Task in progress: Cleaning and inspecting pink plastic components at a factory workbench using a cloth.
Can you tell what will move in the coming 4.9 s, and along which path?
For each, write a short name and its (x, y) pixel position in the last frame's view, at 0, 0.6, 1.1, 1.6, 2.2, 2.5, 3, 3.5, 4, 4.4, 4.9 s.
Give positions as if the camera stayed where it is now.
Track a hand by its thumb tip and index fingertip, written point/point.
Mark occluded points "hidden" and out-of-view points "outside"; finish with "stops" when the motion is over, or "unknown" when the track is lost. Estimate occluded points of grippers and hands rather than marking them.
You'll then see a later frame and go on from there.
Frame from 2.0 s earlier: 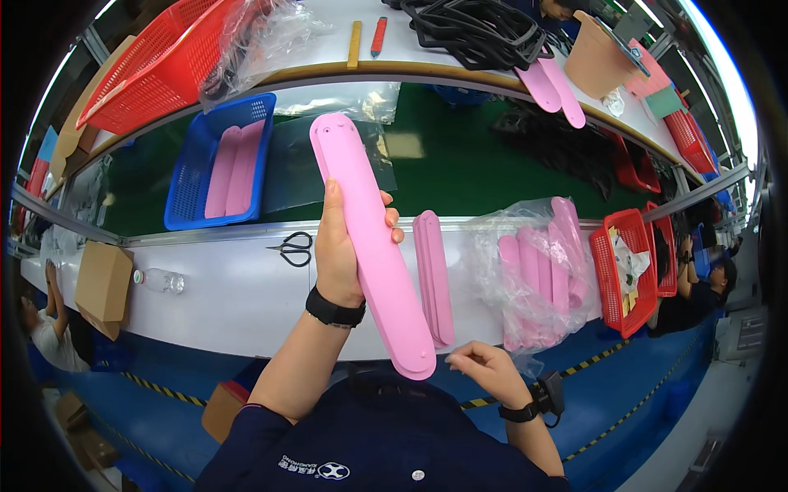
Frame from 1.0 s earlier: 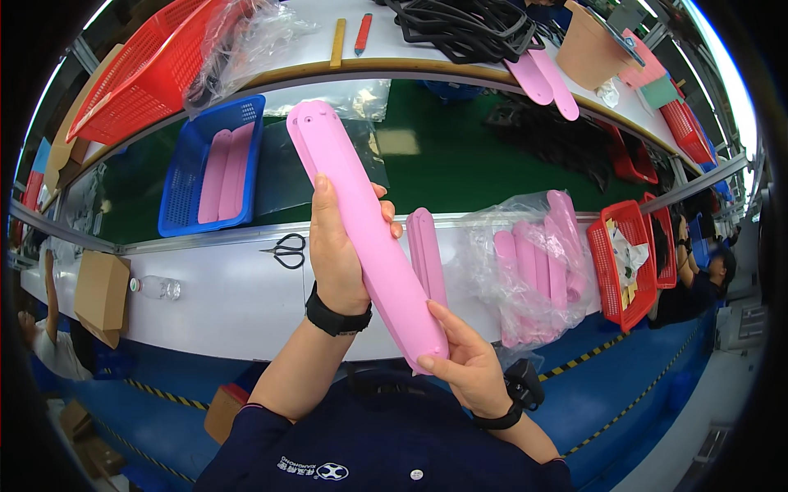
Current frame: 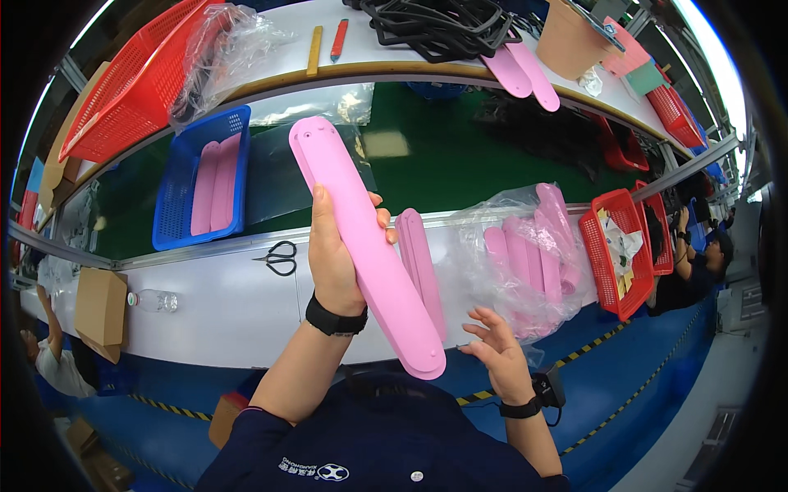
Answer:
stack of pink plastic strips: (367, 248) (358, 241) (345, 231) (357, 242) (355, 242) (369, 244) (388, 246) (417, 262) (414, 269) (451, 295) (436, 289)
left hand: (315, 189)/(368, 197) (360, 226)/(381, 233) (357, 228)/(374, 228) (365, 233)/(383, 232) (365, 235)/(381, 234) (351, 234)/(399, 247) (366, 239)/(416, 252) (386, 257)/(447, 281) (381, 254)/(442, 292) (413, 281)/(459, 315) (398, 273)/(451, 311)
right hand: (472, 344)/(474, 317) (426, 368)/(424, 308) (422, 363)/(422, 304) (427, 368)/(423, 307) (431, 390)/(432, 311) (473, 346)/(466, 342) (450, 362)/(466, 340) (423, 277)/(456, 226) (462, 273)/(491, 222) (543, 182)/(568, 166) (492, 210)/(483, 197)

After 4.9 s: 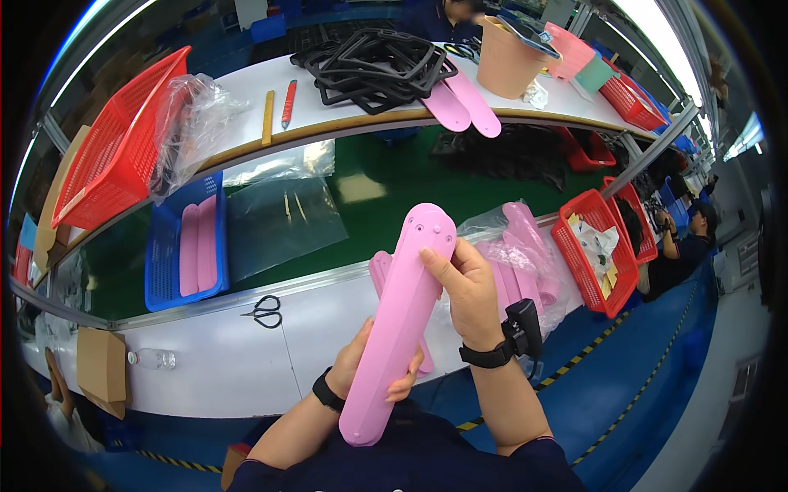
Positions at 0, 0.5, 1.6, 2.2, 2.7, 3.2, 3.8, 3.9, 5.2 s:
left hand: (365, 316)/(418, 343) (355, 316)/(410, 358) (360, 316)/(411, 366) (360, 315)/(409, 365) (361, 314)/(408, 365) (360, 316)/(408, 361) (361, 315)/(408, 359) (360, 315)/(408, 359) (367, 319)/(413, 365)
right hand: (437, 247)/(430, 236) (440, 267)/(432, 245) (441, 270)/(441, 255) (441, 269)/(440, 252) (441, 270)/(441, 252) (441, 269)/(442, 254) (441, 269)/(442, 253) (441, 269)/(442, 253) (460, 254)/(450, 263)

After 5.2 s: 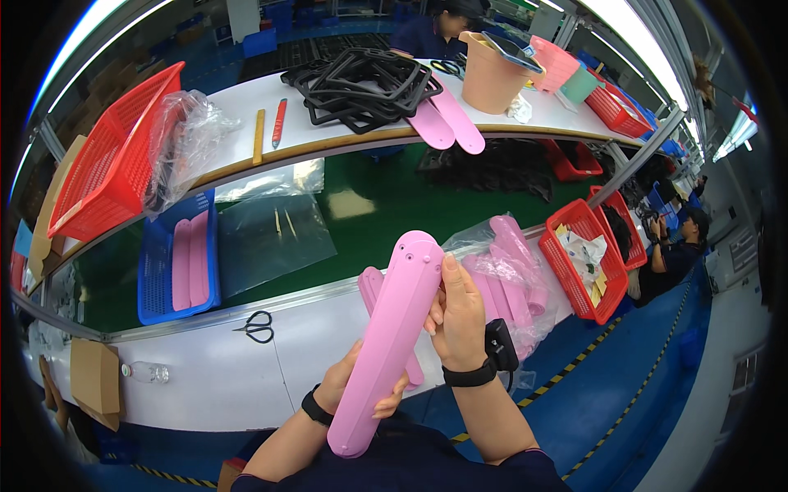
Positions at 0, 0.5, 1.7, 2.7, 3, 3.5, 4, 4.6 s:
stack of pink plastic strips: (389, 344) (372, 339) (365, 332) (355, 326) (331, 320) (301, 316) stops
left hand: (355, 332)/(402, 377) (344, 320)/(389, 360) (352, 322)/(385, 335) (360, 331)/(354, 307) (339, 318)/(333, 294) (294, 303)/(288, 285) stops
right hand: (444, 267)/(435, 276) (463, 240)/(472, 211) (404, 308)/(407, 283) (377, 345)/(364, 338) (367, 377)/(368, 379) (423, 377)/(412, 368) (380, 393)/(372, 376) (383, 392)/(374, 382)

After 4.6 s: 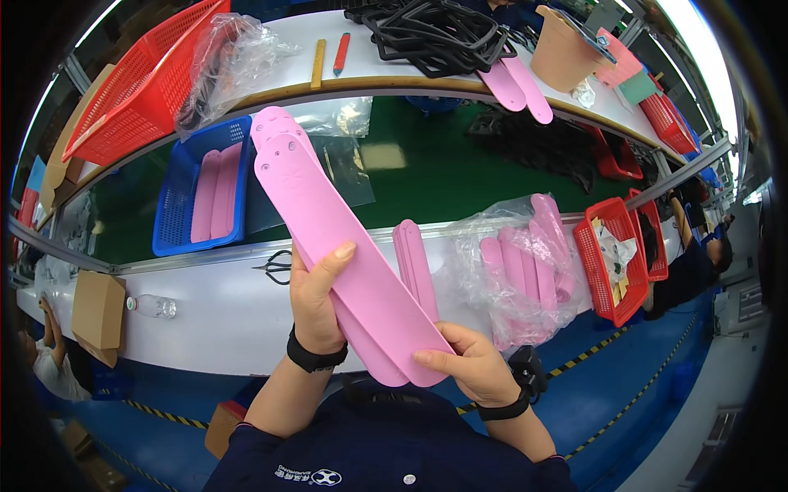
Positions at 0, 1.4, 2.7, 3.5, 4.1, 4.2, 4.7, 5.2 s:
stack of pink plastic strips: (341, 253) (273, 253) (375, 241) (366, 240) stops
flat yellow stick: (318, 63) hidden (432, 350) (426, 349) (420, 351) (416, 343) (426, 355) (468, 330)
left hand: (343, 246)/(338, 223) (250, 234)/(283, 230) (387, 270)/(404, 229) (376, 262)/(392, 223) (376, 265)/(388, 226) unknown
right hand: (420, 354)/(409, 341) (325, 59)/(336, 57) (449, 380)/(433, 345) (438, 379)/(432, 340) (445, 379)/(427, 341) (440, 373)/(424, 335) (438, 383)/(430, 342) (458, 347)/(467, 306)

